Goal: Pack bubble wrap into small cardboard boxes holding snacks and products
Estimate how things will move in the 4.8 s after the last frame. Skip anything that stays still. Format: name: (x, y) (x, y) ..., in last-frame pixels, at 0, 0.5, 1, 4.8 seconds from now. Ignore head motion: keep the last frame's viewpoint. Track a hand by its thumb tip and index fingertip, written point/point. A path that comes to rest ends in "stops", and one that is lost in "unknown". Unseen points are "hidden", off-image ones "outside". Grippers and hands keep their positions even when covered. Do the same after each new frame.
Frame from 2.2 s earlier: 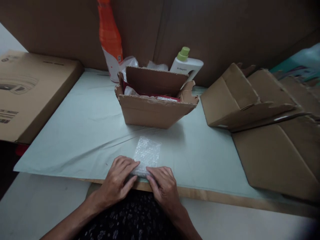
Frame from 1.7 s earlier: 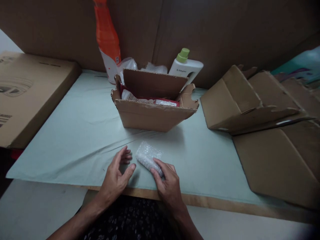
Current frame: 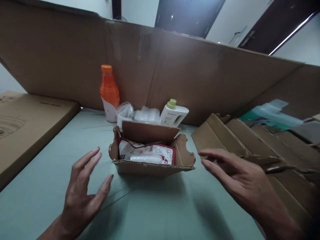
small cardboard box with white and red packets: (150, 152) (163, 168) (167, 187) outside
left hand: (109, 172)/(102, 152) (134, 188)/(130, 169) (130, 213)/(127, 183) (24, 121)/outside
right hand: (202, 160)/(197, 152) (173, 188)/(173, 174) (179, 201)/(178, 180) (69, 166)/(66, 162)

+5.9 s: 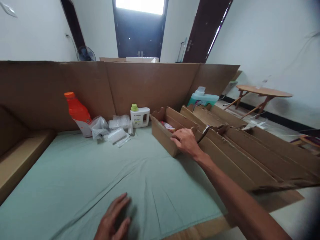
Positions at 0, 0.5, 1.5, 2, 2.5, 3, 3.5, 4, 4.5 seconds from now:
small cardboard box with red snack bags: (170, 131) (151, 163) (135, 171) (144, 158) (122, 163) (124, 159) (126, 161) (115, 144) (116, 139)
clear bubble wrap sheet: (120, 121) (120, 121) (119, 120) (153, 135) (151, 152) (151, 152) (151, 152) (151, 152) (144, 148)
left hand: (126, 216)/(128, 198) (125, 190)/(116, 170) (102, 187)/(99, 179) (101, 187)/(96, 174) (99, 187)/(96, 180) (98, 188)/(95, 177) (93, 191)/(94, 185) (96, 164)/(91, 155) (100, 161)/(91, 152)
right hand: (172, 138)/(171, 138) (164, 172)/(165, 157) (128, 126)/(125, 125) (158, 139)/(155, 131) unknown

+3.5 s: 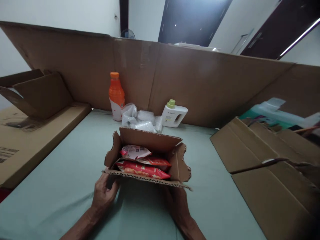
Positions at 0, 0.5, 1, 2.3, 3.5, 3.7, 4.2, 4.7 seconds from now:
small cardboard box with red snack bags: (147, 159) (142, 137) (145, 133) (148, 131) stops
clear bubble wrap sheet: (183, 162) (183, 162) (175, 154) (159, 155) (121, 202) (119, 203) (145, 185) (145, 185)
left hand: (116, 178)/(117, 172) (123, 153)/(119, 141) (126, 151)/(119, 138) (134, 144)/(130, 131) (125, 189)/(131, 190) (118, 198)/(125, 199) (120, 172)/(127, 157) (117, 167)/(122, 151)
right hand: (165, 183)/(163, 182) (162, 160)/(160, 152) (173, 158)/(173, 147) (163, 143)/(161, 147) (137, 226)/(144, 189) (153, 205)/(148, 196) (188, 189)/(188, 178) (177, 172)/(176, 162)

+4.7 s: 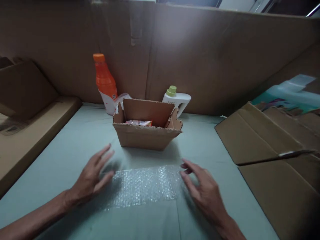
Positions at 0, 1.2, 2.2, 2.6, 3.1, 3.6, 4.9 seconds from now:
clear bubble wrap sheet: (144, 186) (139, 187) (140, 235) (138, 198) (138, 195) (138, 194) (147, 215)
left hand: (112, 170)/(115, 153) (109, 203)/(115, 181) (140, 163)/(148, 153) outside/(127, 199) (129, 228)/(130, 199) (130, 217)/(133, 202) (136, 210)/(137, 194)
right hand: (181, 172)/(179, 160) (166, 195)/(164, 179) outside outside/(148, 205) (151, 231)/(143, 224) (148, 229)/(142, 218) (159, 215)/(157, 209)

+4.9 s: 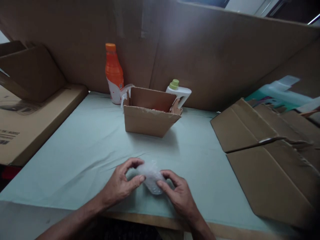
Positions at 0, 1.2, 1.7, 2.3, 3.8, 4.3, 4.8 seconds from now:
small cardboard box with red snack bags: (151, 113) (151, 114) (151, 114) (151, 114) (39, 88) (49, 79) (49, 77)
clear bubble wrap sheet: (151, 177) (146, 109) (146, 109) (22, 65) stops
left hand: (143, 173)/(143, 163) (137, 121)/(142, 121) (137, 120)/(142, 118) (141, 120)/(135, 111) (54, 114)/(22, 100) (65, 99)/(42, 92) (73, 99)/(53, 92)
right hand: (160, 179)/(158, 176) (148, 109)/(152, 108) (150, 109)/(155, 108) (163, 127)/(166, 120) (63, 90)/(68, 74) (72, 108)/(72, 96) (131, 142)/(128, 140)

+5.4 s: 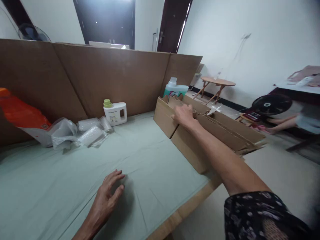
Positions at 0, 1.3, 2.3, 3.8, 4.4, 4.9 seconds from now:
small cardboard box with white and purple packs: (169, 115) (93, 167) (91, 177) (80, 166) stops
clear bubble wrap piece: (92, 137) (92, 137) (98, 125) (141, 126) (112, 208) (112, 230)
left hand: (123, 184)/(125, 177) (73, 202)/(67, 193) (71, 210)/(71, 210) (92, 209)/(97, 203) (94, 215)/(93, 205) (82, 232)/(88, 219)
right hand: (172, 114)/(173, 111) (126, 176)/(120, 164) (101, 122)/(103, 123) (144, 127)/(142, 132) (118, 225)/(124, 187) unknown

